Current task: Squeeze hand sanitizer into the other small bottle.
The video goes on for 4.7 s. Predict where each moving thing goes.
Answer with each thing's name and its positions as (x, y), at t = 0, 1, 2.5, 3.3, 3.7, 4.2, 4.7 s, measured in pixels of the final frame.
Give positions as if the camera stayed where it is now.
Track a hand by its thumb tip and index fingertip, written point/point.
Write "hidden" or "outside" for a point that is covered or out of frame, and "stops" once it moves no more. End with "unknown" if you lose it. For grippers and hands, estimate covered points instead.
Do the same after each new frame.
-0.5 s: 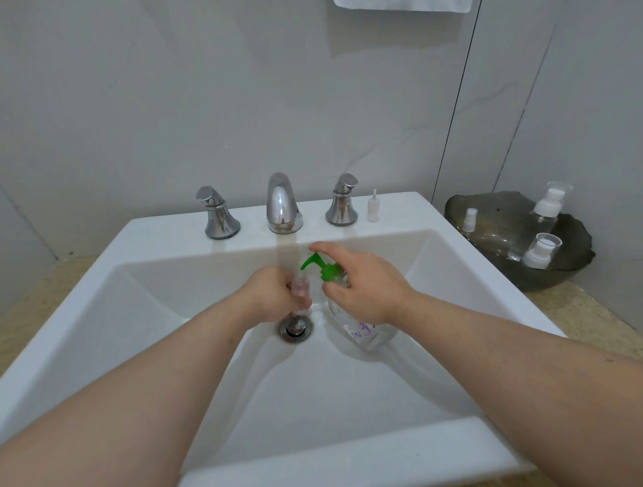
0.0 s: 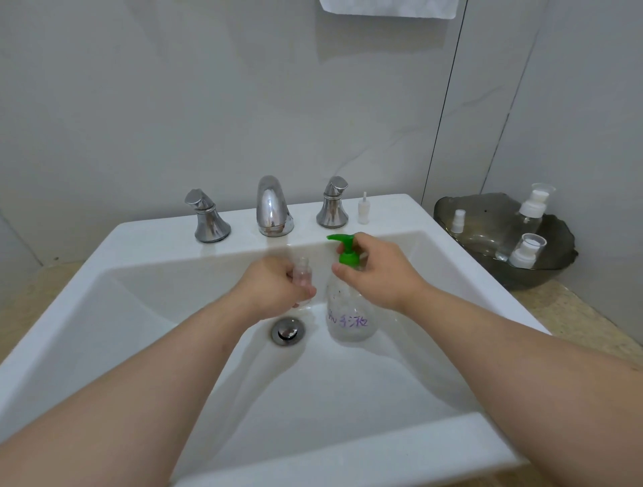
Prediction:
small clear bottle: (302, 278) (339, 243) (345, 247) (342, 247) (340, 247) (340, 245) (334, 241)
small white spray cap: (364, 210) (364, 210) (355, 197) (353, 208) stops
left hand: (310, 289)/(300, 291) (350, 257)/(347, 244) (357, 261)/(351, 250) (351, 253)/(354, 250) (349, 251)/(355, 252) (346, 242)/(354, 253) (337, 235)/(342, 250)
right hand: (335, 264)/(340, 255) (380, 198)/(372, 199) (345, 211)/(346, 216) (344, 223)/(342, 209) (348, 224)/(344, 216) (348, 221)/(338, 191) (343, 208)/(340, 205)

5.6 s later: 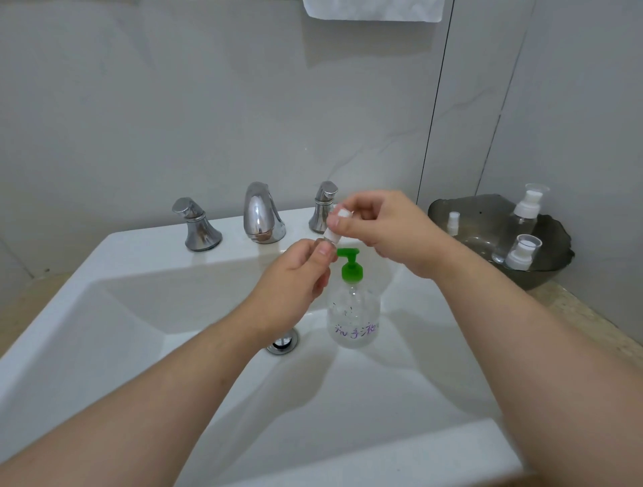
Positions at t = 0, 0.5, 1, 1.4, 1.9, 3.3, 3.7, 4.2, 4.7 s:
clear hand sanitizer bottle with green pump: (354, 306) (354, 306) (354, 306) (354, 306) (354, 306) (354, 306) (354, 306) (346, 303) (385, 191)
small clear bottle: (325, 248) (326, 249) (331, 247) (334, 256) (335, 239) hidden hidden (469, 247) (469, 247)
small white spray cap: (341, 220) (344, 228) (355, 221) (360, 214) (361, 210) hidden hidden (472, 232) (472, 232)
left hand: (325, 241)/(333, 261) (334, 242)/(335, 259) (338, 245)/(336, 256) (332, 228)/(353, 266) (334, 230)/(338, 253) (338, 266)/(342, 259) (326, 271)/(312, 278) (283, 323)/(281, 327) (310, 350)/(281, 352)
right hand: (327, 217)/(338, 226) (323, 213)/(341, 237) (335, 224)/(355, 228) (336, 210)/(354, 223) (337, 208)/(352, 218) (468, 225)/(472, 229) (390, 201)/(394, 204) (337, 335)/(336, 279) (363, 207)/(399, 160)

